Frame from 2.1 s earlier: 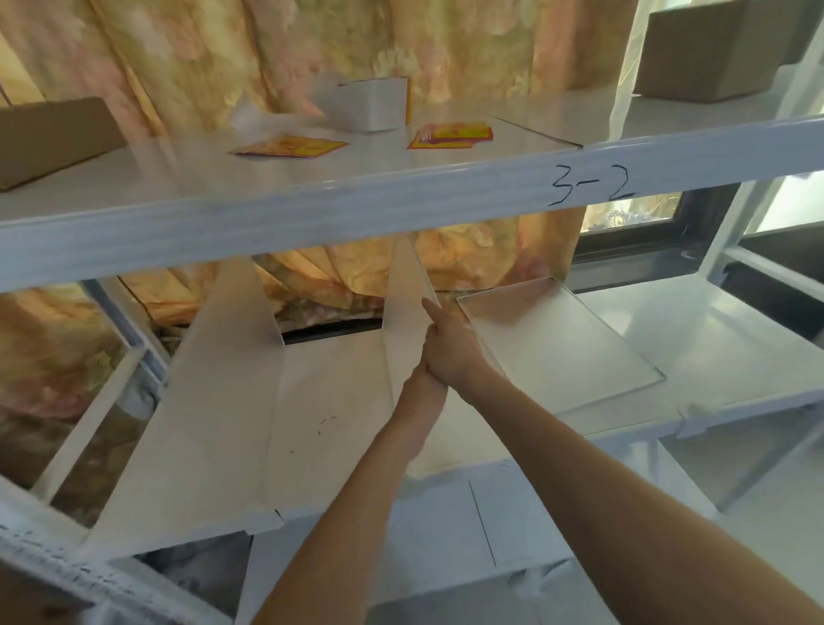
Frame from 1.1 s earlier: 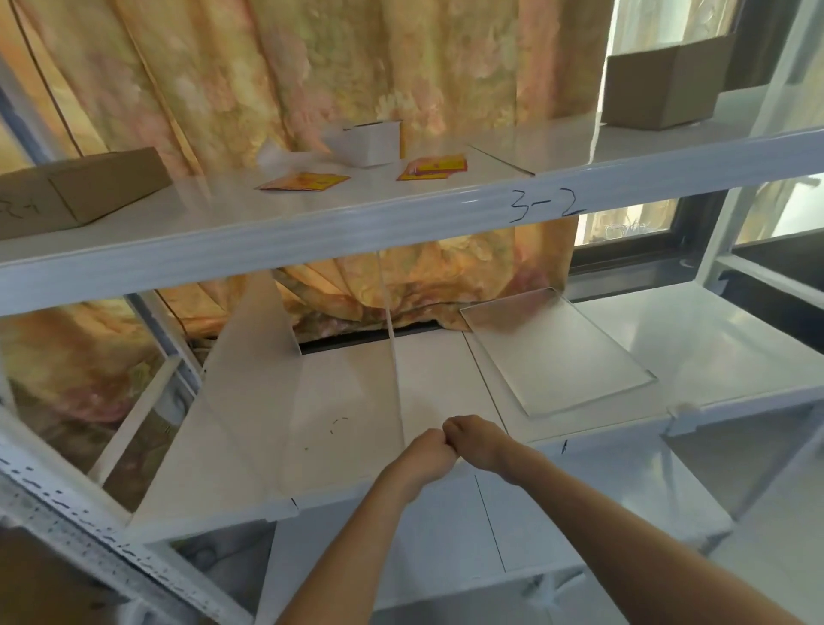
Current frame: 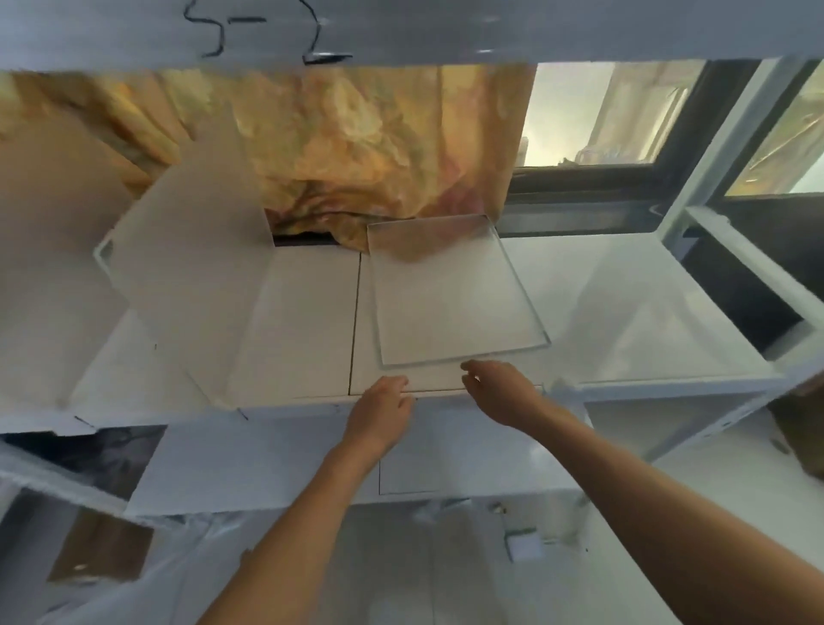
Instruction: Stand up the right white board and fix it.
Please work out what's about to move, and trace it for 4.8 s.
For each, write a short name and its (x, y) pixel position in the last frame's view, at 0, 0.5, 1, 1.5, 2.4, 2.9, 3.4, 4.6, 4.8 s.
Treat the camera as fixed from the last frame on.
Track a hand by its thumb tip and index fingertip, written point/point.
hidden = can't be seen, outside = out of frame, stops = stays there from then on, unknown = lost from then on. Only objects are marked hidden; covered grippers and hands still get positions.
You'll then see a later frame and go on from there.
small white plastic clip: (563, 390) hidden hidden hidden (406, 396) (395, 401) stops
left hand: (413, 395)/(409, 378) (573, 382)/(555, 354) (565, 379)/(562, 359) (479, 388)/(476, 362) (418, 388)/(399, 366) (403, 385)/(406, 369) (394, 353)/(400, 362) (375, 357)/(369, 351) (372, 328)/(365, 331)
right hand: (468, 373)/(464, 364) (571, 363)/(553, 355) (568, 366)/(553, 363) (471, 372)/(461, 370) (435, 371)/(434, 353) (435, 373)/(433, 354) (436, 371)/(435, 355) (429, 362)/(437, 335) (425, 363)/(434, 335)

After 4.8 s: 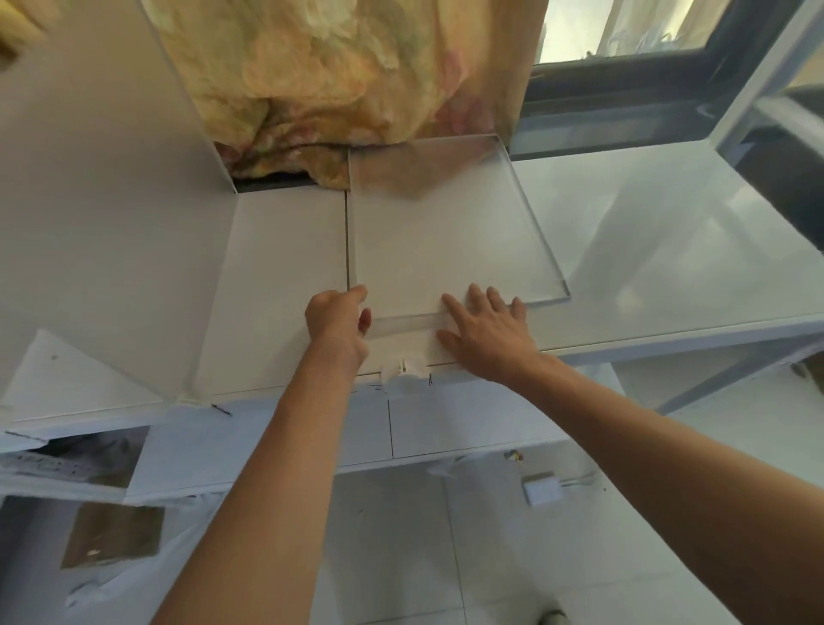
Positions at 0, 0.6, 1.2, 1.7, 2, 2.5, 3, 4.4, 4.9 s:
translucent white divider board: (447, 227) (457, 166) (447, 173) (422, 170) (412, 165) (386, 155) (389, 159) (410, 159) (374, 163)
left hand: (369, 290)/(360, 294) (384, 234)/(402, 220) (385, 376)/(395, 348) (409, 363)/(401, 321) (404, 335)/(407, 329) (389, 349)/(397, 306) (388, 276)/(396, 289) unknown
right hand: (440, 328)/(447, 291) (460, 282)/(448, 266) (427, 294)/(425, 253) (406, 293)/(403, 258) (397, 295)/(399, 274) (358, 198)/(364, 203) (380, 195)/(378, 194) (404, 223)/(404, 182) (379, 256)/(375, 212)

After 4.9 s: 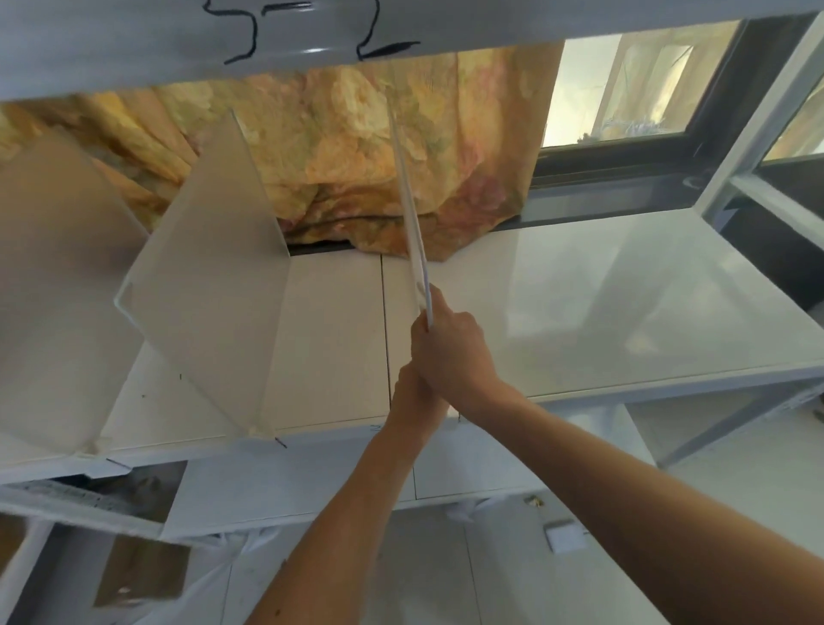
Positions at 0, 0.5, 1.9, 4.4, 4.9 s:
translucent white divider board: (412, 238) (416, 239) (419, 248) (424, 254) (392, 250)
left hand: (438, 372)/(442, 371) (440, 372)/(449, 363) (458, 248)/(440, 245) (465, 255)/(457, 256) (361, 287)/(402, 275)
right hand: (425, 318)/(420, 284) (429, 317)/(426, 284) (418, 337)/(418, 315) (453, 241)/(437, 244) (369, 256)/(369, 238)

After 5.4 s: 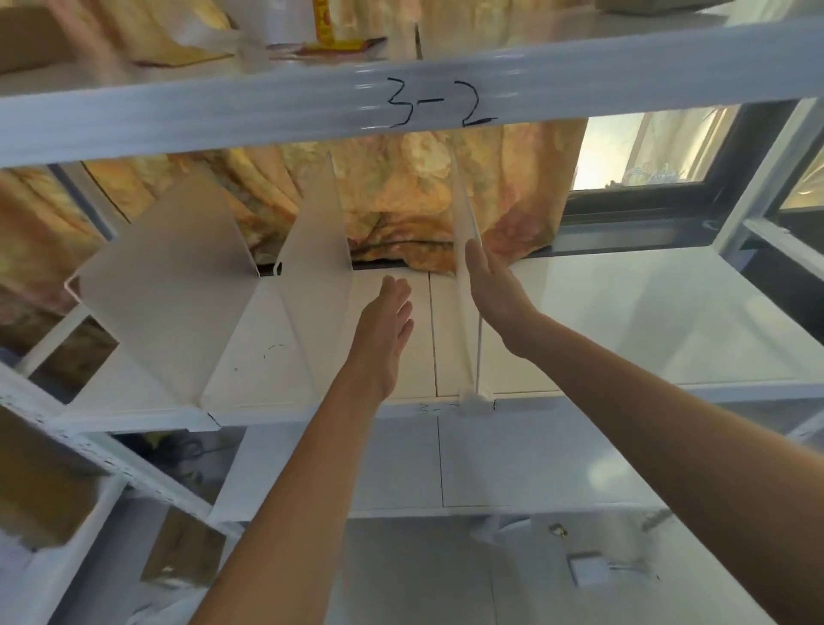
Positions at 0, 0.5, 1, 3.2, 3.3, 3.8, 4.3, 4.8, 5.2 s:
translucent white divider board: (317, 281) (317, 281) (317, 281) (291, 279) (311, 276) (307, 285) (308, 287) (309, 274) (309, 274)
translucent white divider board: (467, 277) (468, 272) (469, 250) stops
left hand: (395, 278)/(405, 282) (351, 326)/(351, 320) (319, 378)/(313, 346) unknown
right hand: (470, 236)/(468, 235) (466, 329)/(480, 350) (357, 365)/(374, 333) (201, 238)/(200, 248) (227, 234)/(223, 238) (236, 222)/(268, 212) (248, 215)/(264, 231) (168, 266)/(182, 253) (65, 297)/(81, 256)

